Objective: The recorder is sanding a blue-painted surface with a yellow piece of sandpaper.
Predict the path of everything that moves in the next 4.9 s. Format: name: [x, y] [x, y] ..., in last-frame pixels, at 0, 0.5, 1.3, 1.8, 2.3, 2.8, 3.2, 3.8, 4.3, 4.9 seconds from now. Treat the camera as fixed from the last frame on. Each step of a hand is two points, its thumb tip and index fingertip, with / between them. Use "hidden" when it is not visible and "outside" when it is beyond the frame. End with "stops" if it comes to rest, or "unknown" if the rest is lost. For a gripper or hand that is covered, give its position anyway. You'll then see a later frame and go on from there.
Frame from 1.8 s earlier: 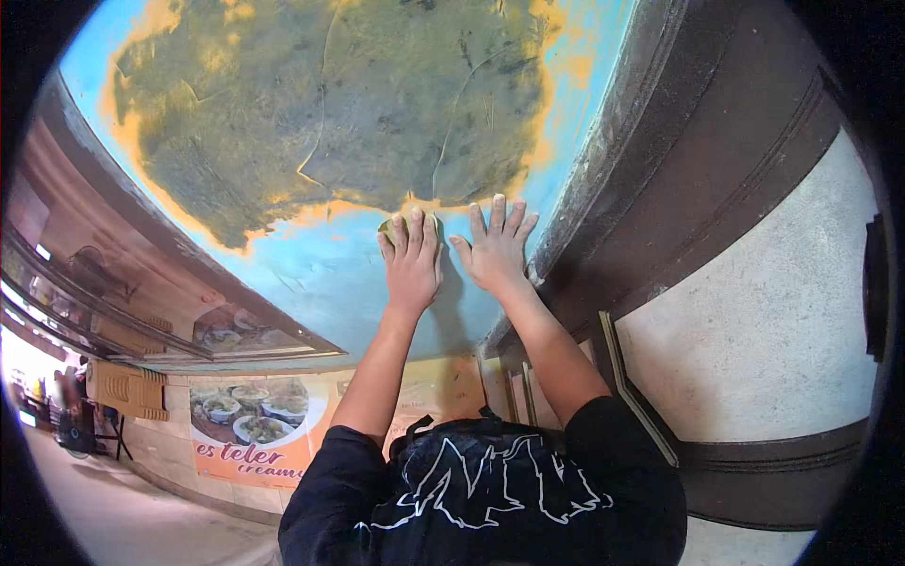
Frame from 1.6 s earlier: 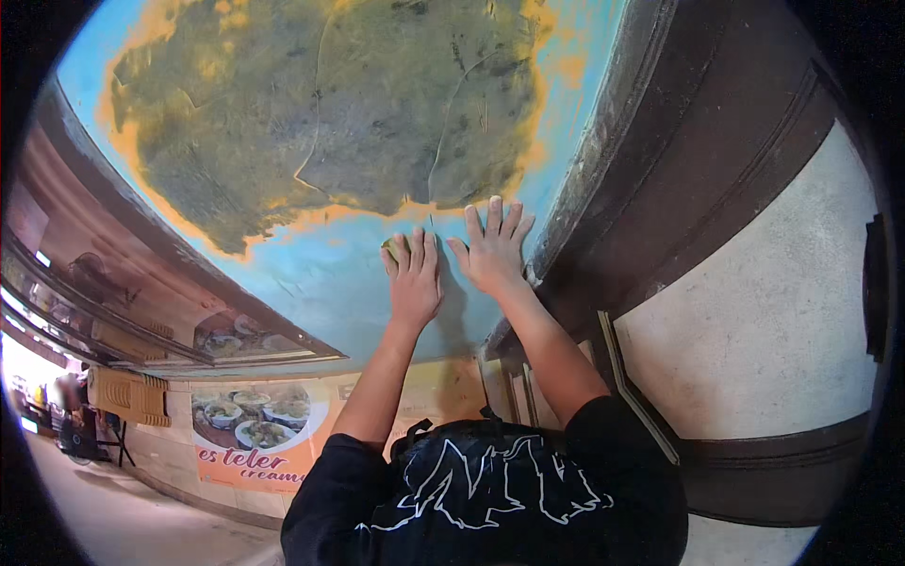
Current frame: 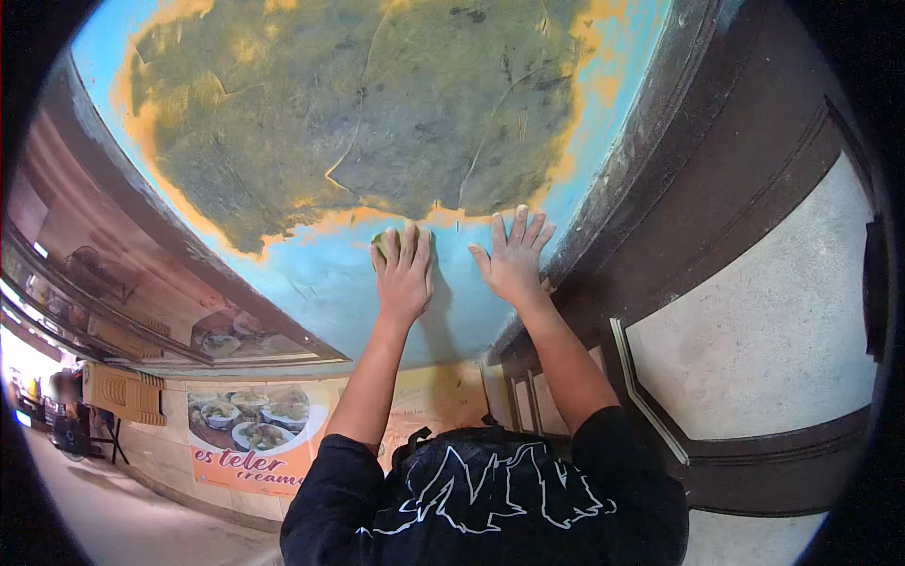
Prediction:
yellow sandpaper piece: [402, 246] [388, 258] [382, 256] [367, 264] [360, 261] [348, 257] [339, 257] [328, 256] [317, 246] [307, 270]
left hand: [428, 260]/[424, 230] [416, 268]/[409, 240] [413, 267]/[401, 239] [397, 271]/[385, 245] [391, 270]/[376, 243] [381, 268]/[364, 240] unknown
right hand: [473, 248]/[497, 213] [470, 249]/[495, 215] [474, 251]/[498, 215] [471, 251]/[496, 216] [468, 250]/[494, 215] [471, 249]/[494, 217] [473, 252]/[496, 216] [459, 255]/[489, 215] [390, 244]/[405, 203] [350, 265]/[341, 227]

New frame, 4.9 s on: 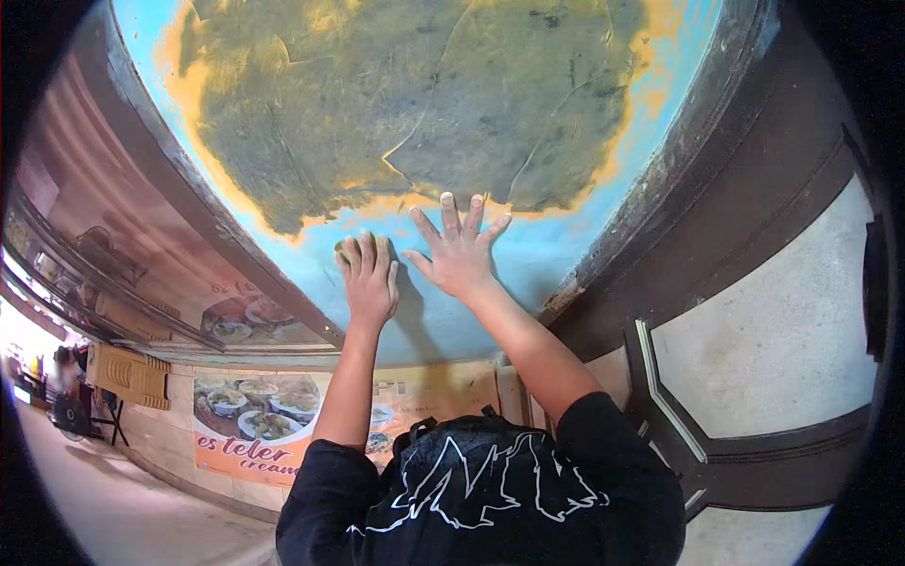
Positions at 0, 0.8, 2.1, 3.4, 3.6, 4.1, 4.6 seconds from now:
yellow sandpaper piece: [363, 252] [334, 242] [311, 243] [293, 251] [294, 271] [277, 272] [282, 266]
left hand: [393, 261]/[380, 233] [366, 253]/[349, 226] [343, 256]/[328, 228] [330, 267]/[314, 240] [320, 276]/[306, 251] [300, 278]/[286, 254] [307, 274]/[288, 250]
right hand: [411, 249]/[412, 209] [396, 260]/[400, 209] unknown

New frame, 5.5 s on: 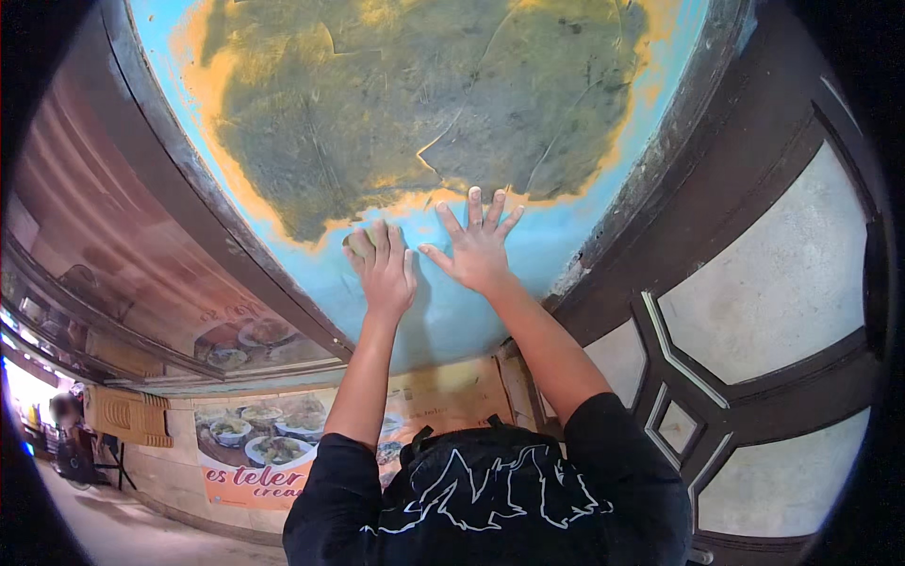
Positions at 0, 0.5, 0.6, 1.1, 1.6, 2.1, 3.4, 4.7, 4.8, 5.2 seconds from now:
yellow sandpaper piece: [373, 243] [401, 231] [404, 234] [425, 244] [465, 242] [486, 237] [533, 232] [557, 229] stops
left hand: [406, 253]/[389, 226] [432, 248]/[421, 217] [436, 250]/[424, 220] [456, 252]/[445, 222] [490, 250]/[481, 222] [510, 243]/[503, 218] [552, 241]/[548, 217] [574, 238]/[573, 214] stops
right hand: [424, 249]/[436, 203] [444, 260]/[445, 205] [446, 261]/[445, 205] [470, 260]/[460, 214] [506, 251]/[512, 202] [528, 241]/[534, 192] [564, 237]/[572, 191] [583, 237]/[593, 192] stops

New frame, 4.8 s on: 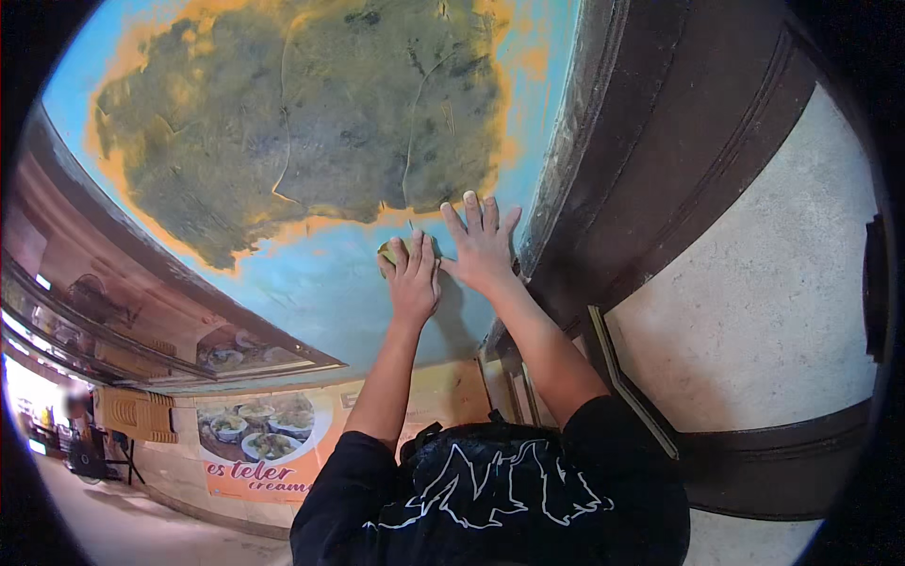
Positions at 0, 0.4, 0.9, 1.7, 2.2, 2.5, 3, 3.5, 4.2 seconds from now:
yellow sandpaper piece: [407, 255] [407, 259] [421, 255] [405, 256] [377, 251] [347, 263] [320, 265] [285, 261] [259, 284]
left hand: [434, 261]/[425, 234] [435, 266]/[426, 239] [446, 263]/[440, 235] [431, 265]/[424, 236] [402, 265]/[393, 237] [376, 271]/[363, 245] [346, 275]/[332, 249] [314, 273]/[298, 247] [282, 289]/[264, 264]
right hand: [444, 259]/[445, 204] [442, 260]/[444, 205] [454, 254]/[445, 211] [444, 268]/[441, 215] [416, 273]/[426, 217] [385, 277]/[382, 227] [363, 281]/[366, 229] [332, 285]/[323, 233] [293, 295]/[279, 246]

